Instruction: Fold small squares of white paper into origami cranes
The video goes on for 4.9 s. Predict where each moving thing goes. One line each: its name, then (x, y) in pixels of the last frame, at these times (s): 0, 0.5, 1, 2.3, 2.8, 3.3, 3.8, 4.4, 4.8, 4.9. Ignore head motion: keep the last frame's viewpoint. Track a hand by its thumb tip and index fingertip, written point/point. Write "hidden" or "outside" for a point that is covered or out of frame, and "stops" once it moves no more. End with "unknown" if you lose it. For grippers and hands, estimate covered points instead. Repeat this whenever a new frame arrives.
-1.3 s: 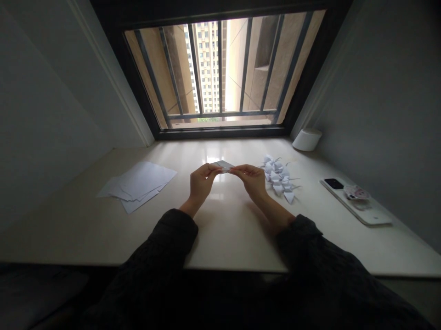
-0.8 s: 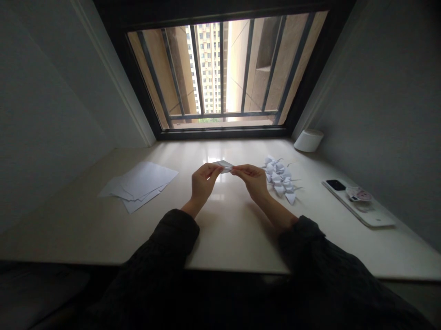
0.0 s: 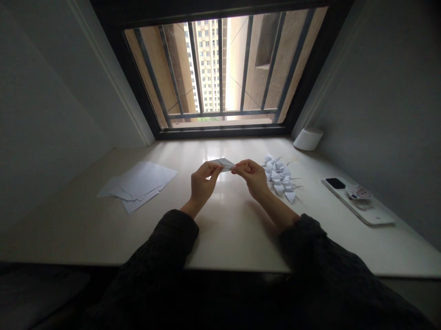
left hand: (222, 169)/(221, 169) (222, 169)/(216, 165) (221, 167)/(212, 173) (220, 166)/(205, 179) (217, 167)/(205, 179) (226, 173)/(211, 176) (225, 173)/(208, 175) (227, 173)/(215, 156) (225, 171)/(226, 165) (225, 171)/(226, 165)
right hand: (233, 169)/(237, 166) (232, 170)/(236, 167) (231, 170)/(234, 164) (230, 171)/(229, 162) (227, 174)/(227, 162) (229, 174)/(229, 165) (230, 171)/(228, 168) (233, 169)/(233, 165) (230, 172)/(230, 165) (229, 173)/(229, 164)

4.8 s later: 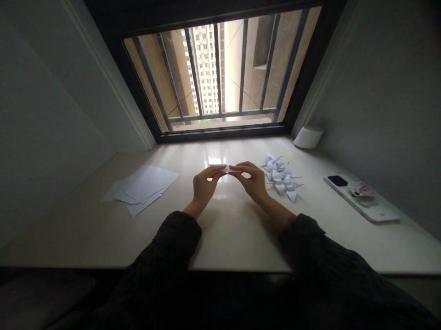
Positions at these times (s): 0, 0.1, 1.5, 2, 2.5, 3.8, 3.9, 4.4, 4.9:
left hand: (226, 173)/(226, 167) (225, 173)/(226, 166) (224, 172)/(223, 167) (223, 171)/(222, 166) (223, 172)/(222, 166) (225, 171)/(221, 164) (225, 170)/(219, 160) (226, 174)/(224, 174) (222, 169)/(209, 175)
right hand: (231, 173)/(230, 167) (230, 174)/(229, 165) (229, 175)/(229, 170) (231, 172)/(231, 167) (232, 172)/(231, 167) (232, 171)/(232, 167) (232, 171)/(232, 167) (230, 173)/(238, 170) (231, 173)/(240, 175)

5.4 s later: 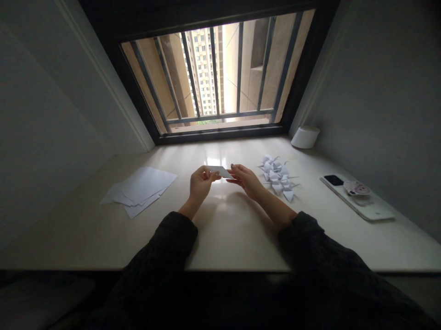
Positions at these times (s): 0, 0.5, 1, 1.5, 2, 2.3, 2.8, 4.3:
partly folded white paper: (220, 171) (223, 175) (226, 167) (226, 171) (226, 172) (227, 172) (228, 169) (228, 167)
left hand: (220, 172)/(208, 178) (224, 177)/(216, 173) (223, 173)/(219, 170) (223, 175)/(223, 169) (221, 174)/(221, 168) (221, 174)/(221, 171) (223, 174)/(222, 170) (222, 173)/(220, 167)
right hand: (232, 165)/(232, 171) (226, 178)/(228, 174) (227, 174)/(227, 167) (225, 178)/(223, 170) (225, 178)/(224, 170) (225, 177)/(225, 171) (227, 175)/(227, 171) (229, 171)/(229, 169)

